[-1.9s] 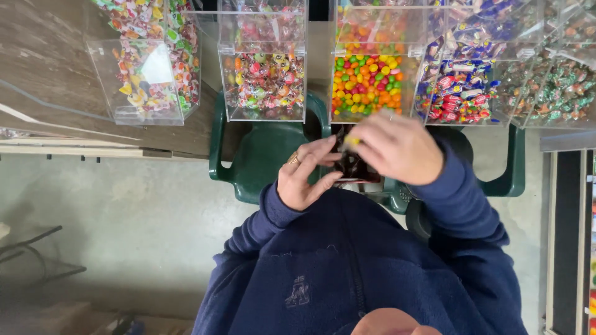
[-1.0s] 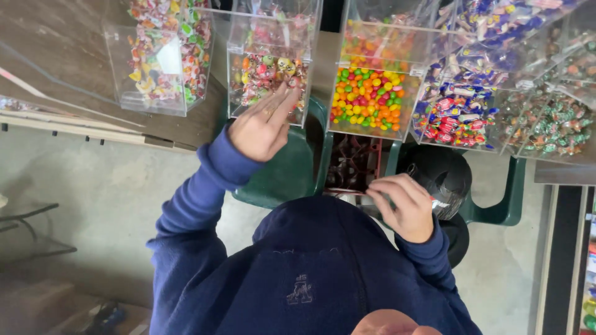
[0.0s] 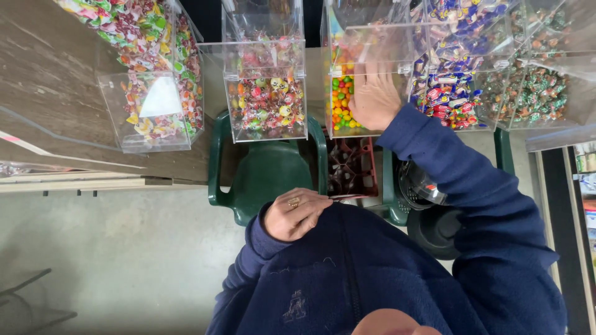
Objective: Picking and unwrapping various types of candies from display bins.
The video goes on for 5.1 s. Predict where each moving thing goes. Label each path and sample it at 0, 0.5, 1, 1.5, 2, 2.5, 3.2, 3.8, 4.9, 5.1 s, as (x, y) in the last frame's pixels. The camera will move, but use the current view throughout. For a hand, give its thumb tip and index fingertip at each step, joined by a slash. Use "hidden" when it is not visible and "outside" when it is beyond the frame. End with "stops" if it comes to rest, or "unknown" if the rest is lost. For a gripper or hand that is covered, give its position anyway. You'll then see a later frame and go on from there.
pink candy in clear wrapper: hidden (358, 105) (324, 193) hidden hidden hidden hidden hidden hidden hidden
small candy in clear wrapper: hidden hidden hidden hidden hidden hidden hidden (341, 106) (266, 103) (272, 97)
left hand: (319, 212)/(327, 202) (322, 196)/(329, 184) (307, 197)/(314, 189) (258, 132)/(273, 106) (295, 203)/(306, 183) (345, 176)/(359, 153) (330, 165)/(345, 138) (324, 170)/(334, 144) (263, 118)/(265, 113) (271, 115)/(271, 112)
right hand: (349, 101)/(361, 55) (366, 145)/(361, 110) (328, 203)/(328, 196) (345, 191)/(346, 176) (344, 122)/(348, 84) (337, 68)/(354, 25) (365, 136)/(350, 113) (342, 122)/(342, 112) (344, 208)/(352, 193) (347, 204)/(354, 195)

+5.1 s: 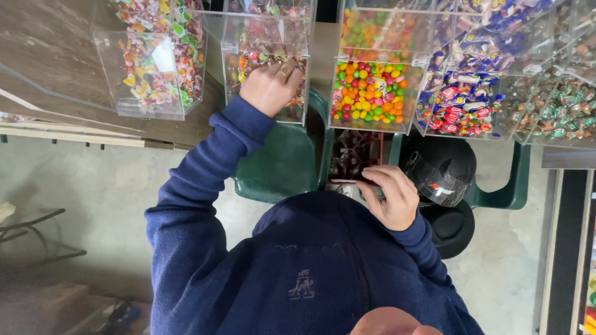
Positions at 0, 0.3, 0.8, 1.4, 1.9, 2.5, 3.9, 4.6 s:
yellow candy in clear wrapper: (380, 86) (380, 86) (378, 80) (338, 182) (289, 143) hidden hidden hidden
pink candy in clear wrapper: hidden hidden hidden hidden hidden hidden (356, 143) (285, 78)
left hand: (291, 80)/(291, 77) (283, 111)/(297, 91) (320, 195)/(326, 185) (346, 198)/(350, 171) (286, 150)/(286, 141) (260, 86)/(261, 63) (331, 178)/(326, 151) (277, 92)/(281, 84)
right hand: (359, 181)/(367, 172) (394, 160)/(397, 156) (380, 91)/(375, 76) (350, 203)/(346, 189) (354, 199)/(368, 182) (370, 195)/(380, 185) (365, 143)/(364, 139) (372, 198)/(376, 190)

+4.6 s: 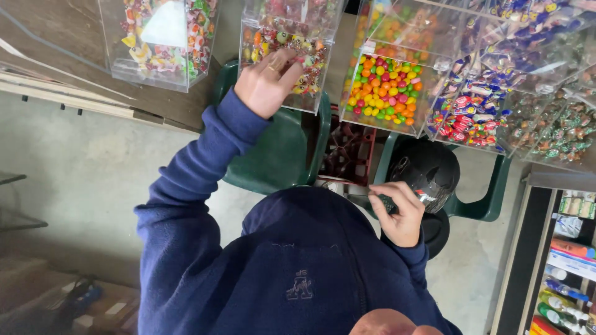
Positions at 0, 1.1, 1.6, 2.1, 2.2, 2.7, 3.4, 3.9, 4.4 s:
orange candy in clear wrapper: hidden hidden hidden hidden hidden hidden (381, 87) (350, 176) hidden
left hand: (289, 75)/(295, 67) (393, 67)/(398, 44) (379, 100)/(388, 88) (275, 68)/(278, 57) (275, 64)/(277, 47) (299, 114)/(306, 78) (316, 152)/(331, 126) (340, 182)/(348, 173) (266, 82)/(274, 67)
right hand: (371, 195)/(376, 188) (384, 202)/(389, 188) (388, 197)/(391, 182) (382, 124)/(379, 100) (377, 107)/(383, 73) (383, 47)/(414, 6) (397, 93)/(390, 78) (343, 178)/(355, 158) (367, 126)/(378, 92)

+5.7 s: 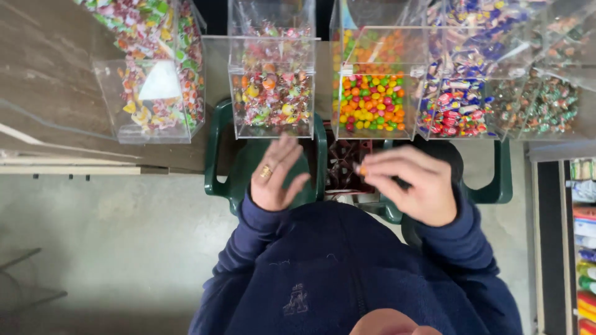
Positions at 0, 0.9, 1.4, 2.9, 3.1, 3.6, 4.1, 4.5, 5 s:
red wrapped candy: hidden hidden hidden (443, 144) (445, 149) (328, 205) (277, 122) hidden hidden
left hand: (308, 175)/(299, 147) (266, 117)/(275, 101) (281, 137)/(286, 110) (348, 212)/(361, 197) (352, 212)/(363, 198) (336, 209)/(345, 198) (275, 124)/(278, 115) (269, 107)/(275, 104) (278, 143)/(284, 122)
right hand: (368, 176)/(369, 168) (348, 211)/(351, 195) (426, 135)/(428, 136) (436, 151)/(444, 139) (435, 158)/(442, 145) (347, 220)/(344, 213) (348, 213)/(351, 192) (362, 201)/(367, 181) (467, 152)/(470, 149)

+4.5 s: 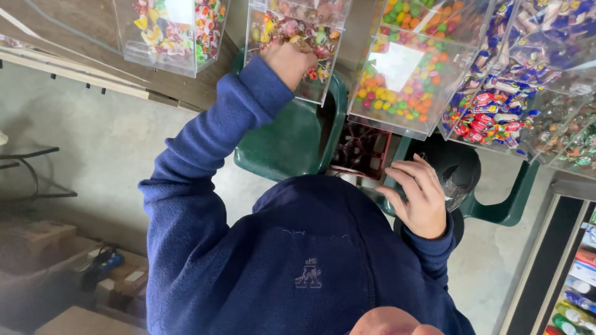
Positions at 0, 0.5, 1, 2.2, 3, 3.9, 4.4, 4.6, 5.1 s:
red wrapped candy: hidden hidden (471, 138) (305, 83) hidden hidden hidden hidden hidden
red wrapped candy: hidden hidden hidden hidden (489, 129) (358, 188) (327, 72) (326, 67) hidden
left hand: (305, 66)/(312, 64) (307, 106)/(319, 84) (332, 170)/(341, 160) (312, 89)/(313, 77) (319, 167)/(320, 157) (365, 198)/(375, 181) (319, 72)/(329, 59) (326, 69)/(332, 59) (325, 134)/(330, 117)
right hand: (377, 189)/(389, 170) (507, 166)/(512, 163) (459, 148)/(473, 132) (385, 190)/(398, 188) (479, 132)/(506, 129) (367, 200)/(374, 187) (376, 201)/(387, 184) (384, 198)/(397, 187) (517, 120)/(522, 109)

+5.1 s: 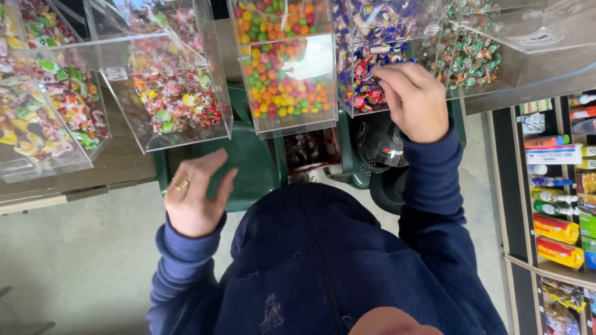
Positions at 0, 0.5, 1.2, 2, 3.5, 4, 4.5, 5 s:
red wrapped candy: (377, 76) (386, 86) (212, 164) hidden hidden hidden hidden hidden
red wrapped candy: hidden hidden hidden hidden hidden hidden (344, 102) (362, 121)
left hand: (229, 169)/(220, 154) (269, 196)/(263, 184) (212, 174)/(207, 160) (203, 166)/(201, 153) (178, 136)/(177, 130) (201, 114)/(210, 100) (194, 177)/(191, 173) (264, 196)/(259, 189)
right hand: (388, 76)/(385, 66) (383, 85)/(389, 78) (301, 208)/(308, 186) (413, 100)/(415, 96) (315, 198)/(320, 186) (338, 183)/(341, 176) (338, 131)/(340, 91) (356, 128)/(362, 111)

